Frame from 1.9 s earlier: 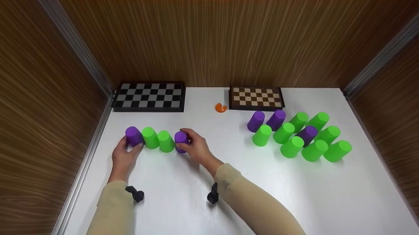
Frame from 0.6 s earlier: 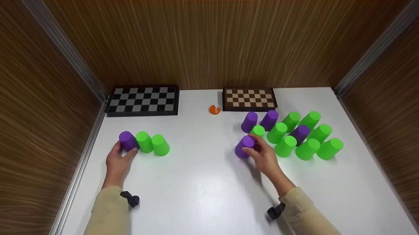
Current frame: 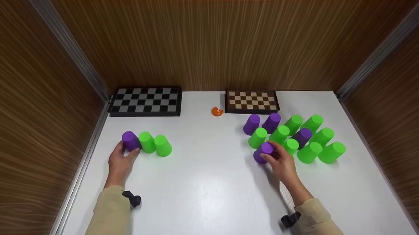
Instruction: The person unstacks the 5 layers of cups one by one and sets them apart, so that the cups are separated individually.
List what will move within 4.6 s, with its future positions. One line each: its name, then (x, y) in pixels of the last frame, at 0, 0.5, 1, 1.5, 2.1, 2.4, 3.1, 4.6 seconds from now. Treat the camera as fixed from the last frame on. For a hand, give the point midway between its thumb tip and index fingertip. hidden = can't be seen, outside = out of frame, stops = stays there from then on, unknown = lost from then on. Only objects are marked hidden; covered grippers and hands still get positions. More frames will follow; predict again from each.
green plastic cup: (162, 146) (162, 146) (162, 146) (162, 146) (162, 146) (162, 146) (181, 136) (230, 125)
right hand: (268, 146) (269, 147) (272, 142) (253, 121) (176, 130) (165, 136) (185, 130) (236, 118)

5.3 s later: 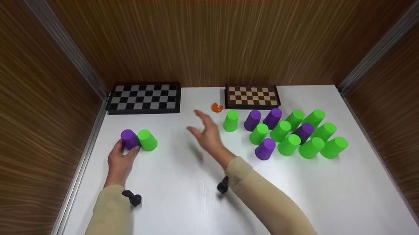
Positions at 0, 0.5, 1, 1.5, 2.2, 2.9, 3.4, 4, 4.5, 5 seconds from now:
green plastic cup: (147, 140) (147, 140) (146, 140) (169, 141) (218, 135) (232, 136) (232, 136) (235, 144) (236, 148) (236, 148)
purple plastic cup: (130, 139) (130, 139) (130, 139) (130, 139) (130, 139) (130, 139) (130, 139) (130, 139) (174, 128) (211, 128)
right hand: (196, 117) (153, 130) (146, 135) (169, 136) (220, 128) (236, 130) (236, 130) (238, 139) (240, 143) (239, 143)

